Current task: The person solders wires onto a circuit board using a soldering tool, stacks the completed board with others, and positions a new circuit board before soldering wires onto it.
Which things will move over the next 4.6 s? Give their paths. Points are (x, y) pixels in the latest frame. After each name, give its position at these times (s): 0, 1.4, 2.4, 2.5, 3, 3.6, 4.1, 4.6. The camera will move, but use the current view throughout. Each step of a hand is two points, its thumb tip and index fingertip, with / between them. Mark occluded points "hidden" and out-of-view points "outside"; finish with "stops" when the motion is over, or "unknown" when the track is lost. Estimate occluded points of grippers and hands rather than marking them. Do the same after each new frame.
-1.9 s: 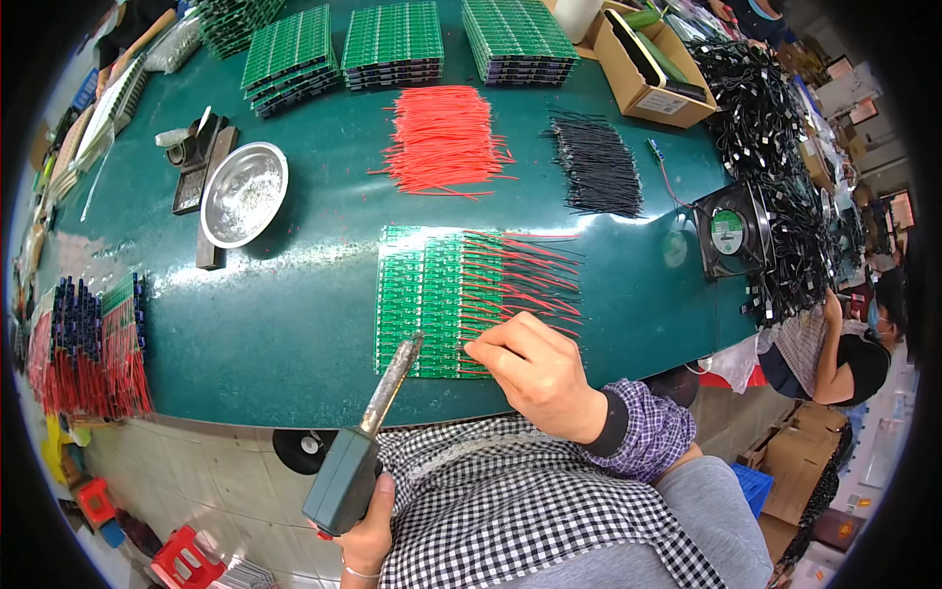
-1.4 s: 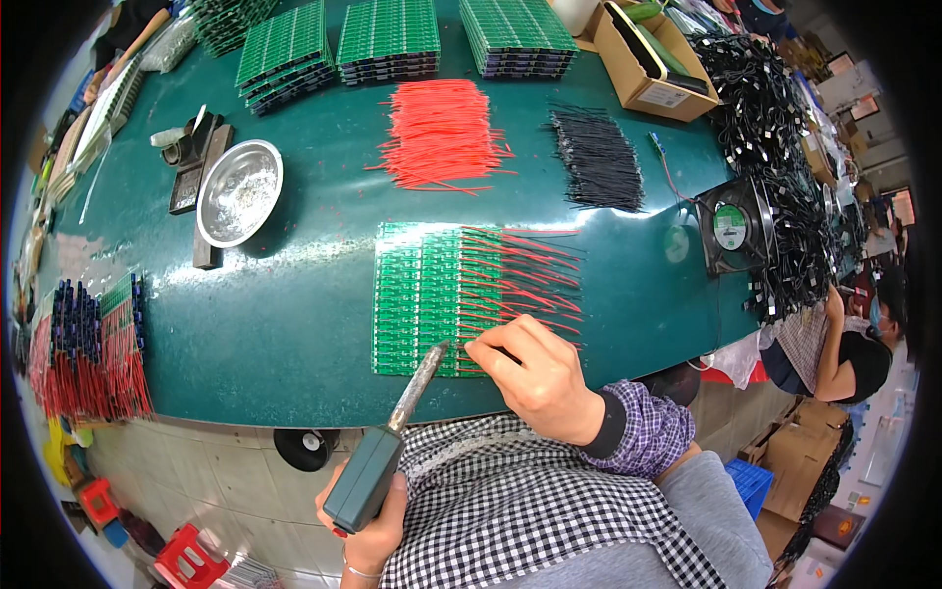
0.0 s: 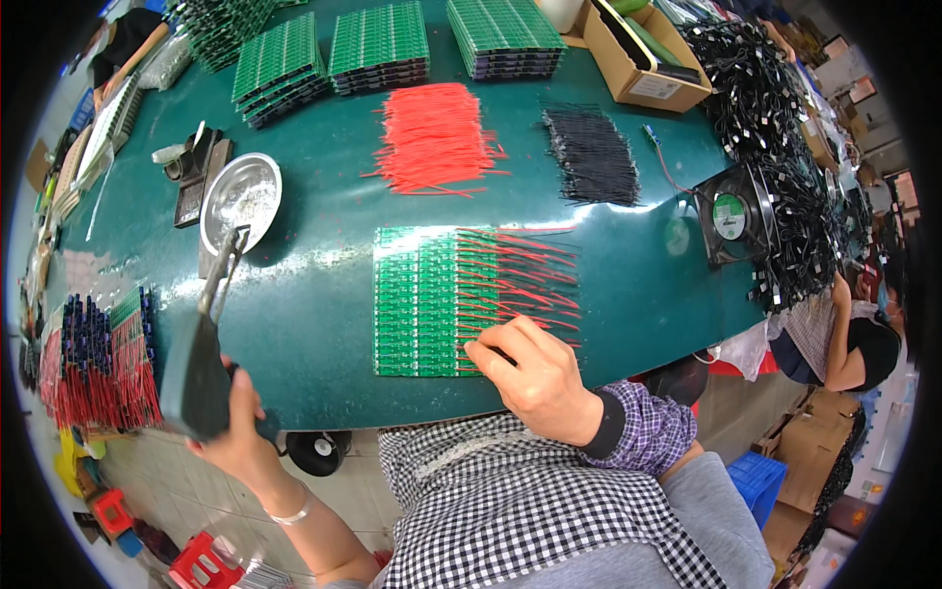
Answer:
dark green soldering gun: (200, 345) (385, 456) (199, 315) (206, 364) (373, 463) (387, 465) (352, 481) (204, 531)
left hand: (234, 370)/(214, 354) (402, 482)/(386, 474) (242, 333)/(231, 325) (255, 385)/(227, 376) (399, 488)/(374, 474) (404, 490)/(387, 480) (375, 498)/(347, 481) (247, 511)/(210, 502)
right hand: (492, 363)/(476, 345) (489, 371)/(478, 354) (500, 378)/(483, 357) (501, 385)/(485, 366) (497, 390)/(482, 366) (492, 383)/(478, 366) unknown

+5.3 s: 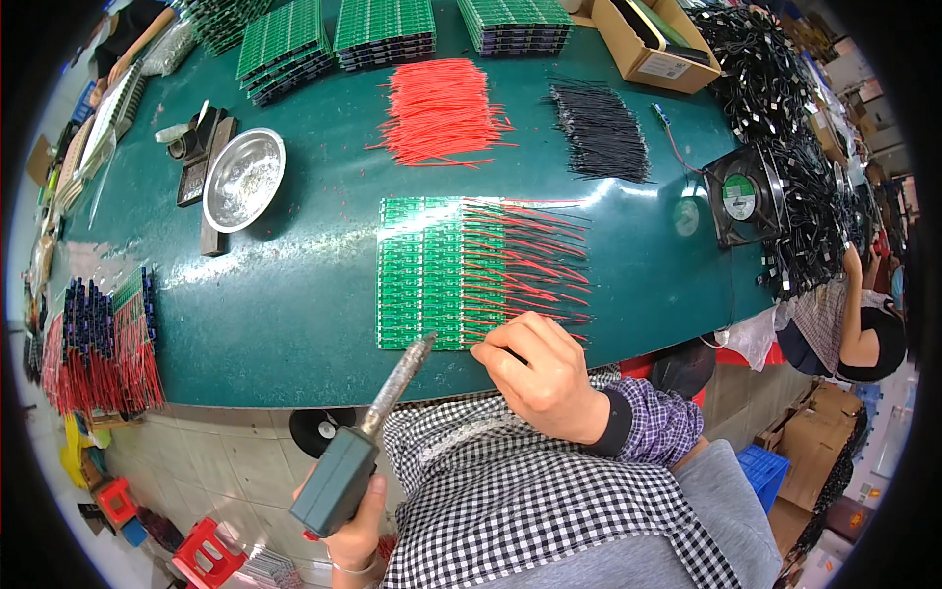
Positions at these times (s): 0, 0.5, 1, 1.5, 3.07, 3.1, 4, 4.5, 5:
dark green soldering gun: (350, 452) (376, 452) (378, 450) (247, 447) (224, 319) (226, 316) (244, 310) stops
left hand: (366, 480)/(342, 453) (390, 480)/(367, 456) (393, 479)/(377, 467) (290, 451)/(248, 442) (269, 338)/(233, 319) (269, 338)/(234, 319) (283, 335)/(254, 318) (282, 331)/(258, 316) (279, 337)/(245, 319)
right hand: (494, 365)/(483, 350) (493, 365)/(483, 348) (491, 362)/(483, 349) (494, 366)/(483, 348) (455, 148)/(456, 142) (455, 147)/(455, 140) (474, 171)/(436, 134) (440, 147)/(443, 145) (444, 143)/(444, 138)

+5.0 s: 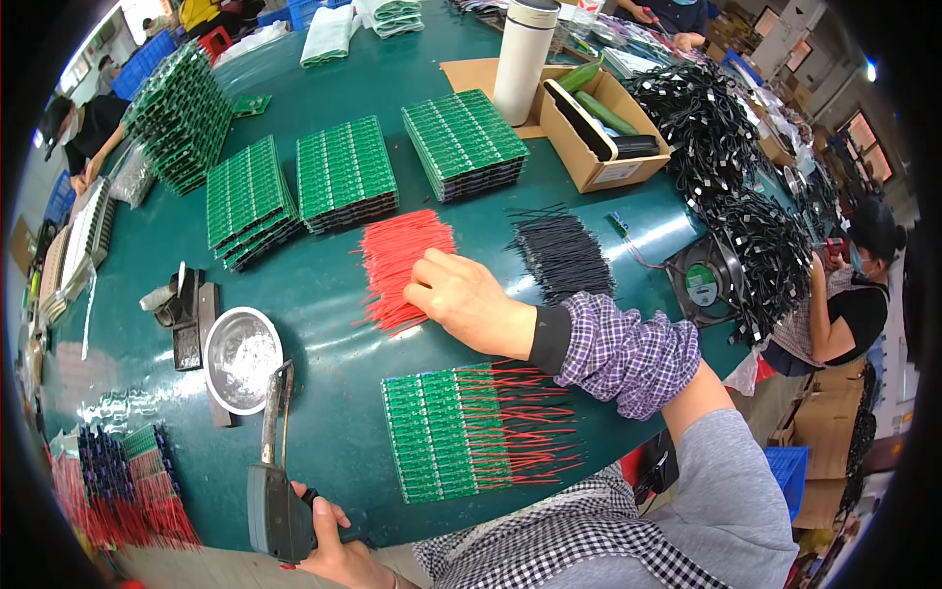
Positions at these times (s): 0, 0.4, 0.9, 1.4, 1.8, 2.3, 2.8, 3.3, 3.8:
dark green soldering gun: (274, 484) (275, 485) (281, 486) (278, 496) (308, 487) (365, 489) (382, 483) (375, 487) (372, 492)
small bunch of red wires: hidden hidden (475, 279) (458, 316) (445, 346) (428, 383) stops
left hand: (312, 499)/(276, 485) (318, 500)/(281, 487) (323, 504)/(289, 491) (321, 514)/(281, 497) (348, 516)/(309, 488) (381, 511)/(353, 495) (400, 509)/(369, 492) (401, 512)/(369, 498) (384, 514)/(354, 500)
right hand: (423, 302)/(422, 298) (432, 297)/(414, 288) (452, 351)/(455, 343) (456, 356)/(459, 346) (462, 366)/(446, 352) (450, 392)/(432, 374) stops

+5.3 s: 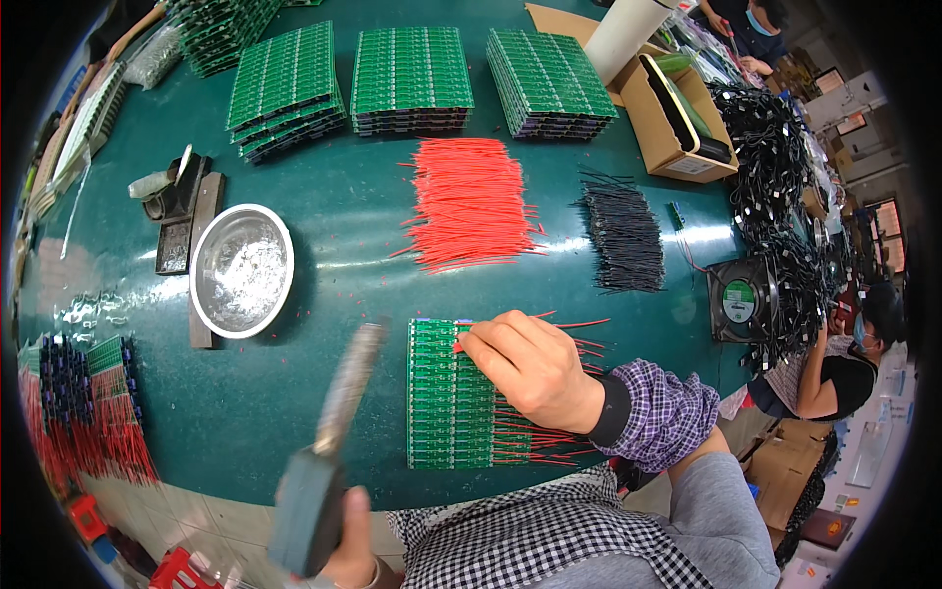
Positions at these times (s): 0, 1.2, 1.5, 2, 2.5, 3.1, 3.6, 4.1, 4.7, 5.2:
dark green soldering gun: (318, 474) (380, 450) (366, 455) (185, 424) (360, 470) (381, 460) (365, 468) (364, 468) (377, 468) (362, 475)
small bunch of red wires: (459, 346) (458, 356) (456, 354) (456, 356) (458, 365) (459, 364) (460, 363) (460, 375) stops
left hand: (331, 486)/(294, 472) (397, 488)/(366, 459) (384, 486)/(360, 470) (227, 451)/(195, 431) (382, 502)/(352, 478) (397, 494)/(365, 472) (378, 496)/(351, 478) (385, 498)/(354, 475) (397, 501)/(360, 479) (377, 503)/(350, 490)
right hand: (481, 357)/(472, 336) (484, 369)/(470, 347) (483, 368)/(469, 346) (480, 367)/(469, 346) (480, 380)/(474, 362) (488, 382)/(475, 359) (486, 381)/(473, 358) (485, 392)/(474, 368) stops

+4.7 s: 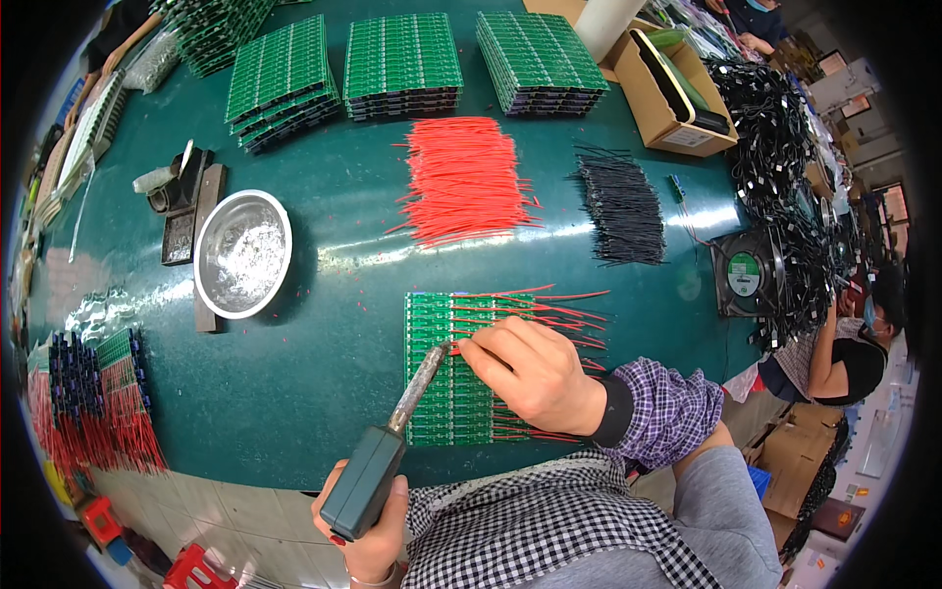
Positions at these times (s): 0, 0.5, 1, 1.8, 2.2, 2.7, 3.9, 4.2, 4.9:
dark green soldering gun: (378, 449) (364, 457) (367, 459) (323, 478) (209, 434) (362, 472) (364, 479) (367, 478) (375, 480)
small bunch of red wires: (456, 349) (456, 349) (456, 361) (455, 359) (456, 364) (456, 367) (457, 370) stops
left hand: (399, 483)/(362, 460) (379, 484)/(353, 472) (381, 488)/(349, 468) (346, 493)/(306, 478) (252, 450)/(218, 431) (376, 502)/(344, 482) (385, 504)/(354, 481) (388, 507)/(358, 484) (393, 507)/(375, 497)
right hand: (484, 366)/(470, 343) (483, 366)/(471, 343) (480, 376)/(474, 357) (483, 373)/(470, 351) (480, 377)/(471, 357) (482, 385)/(474, 366) (480, 385)/(473, 367) (481, 394)/(473, 376) (482, 393)/(472, 376)

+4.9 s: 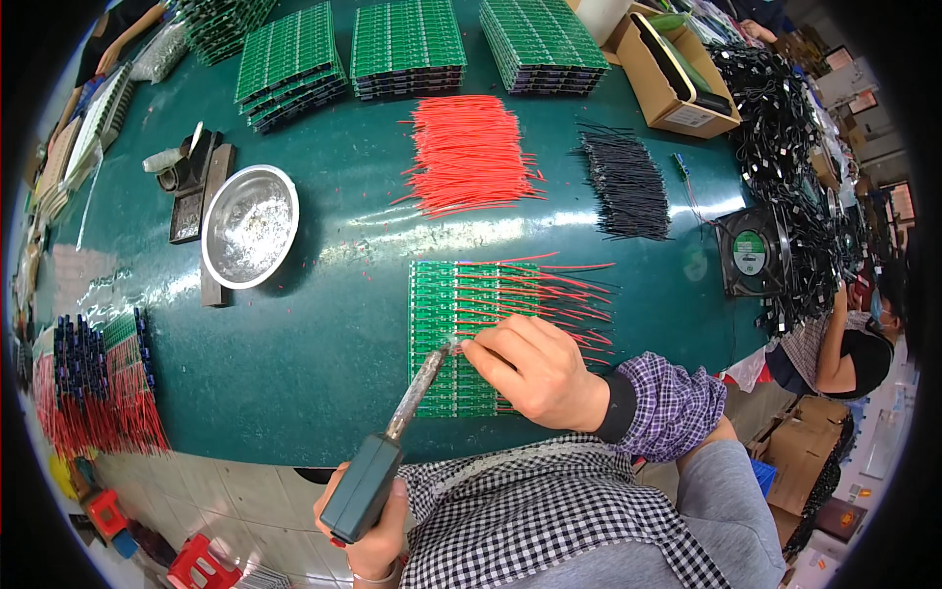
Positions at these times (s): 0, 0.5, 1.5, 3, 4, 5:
dark green soldering gun: (377, 456) (332, 464) (369, 463) (375, 471) (191, 486) (251, 422)
left hand: (395, 485)/(377, 475) (353, 483)/(330, 473) (392, 495)/(367, 479) (394, 501)/(375, 487) (237, 470)/(200, 451) (293, 442)/(259, 426)
right hand: (486, 365)/(477, 347) (484, 364)/(476, 347) (491, 378)/(474, 358) (489, 385)/(474, 366) (492, 385)/(476, 364) (468, 176)/(465, 167)

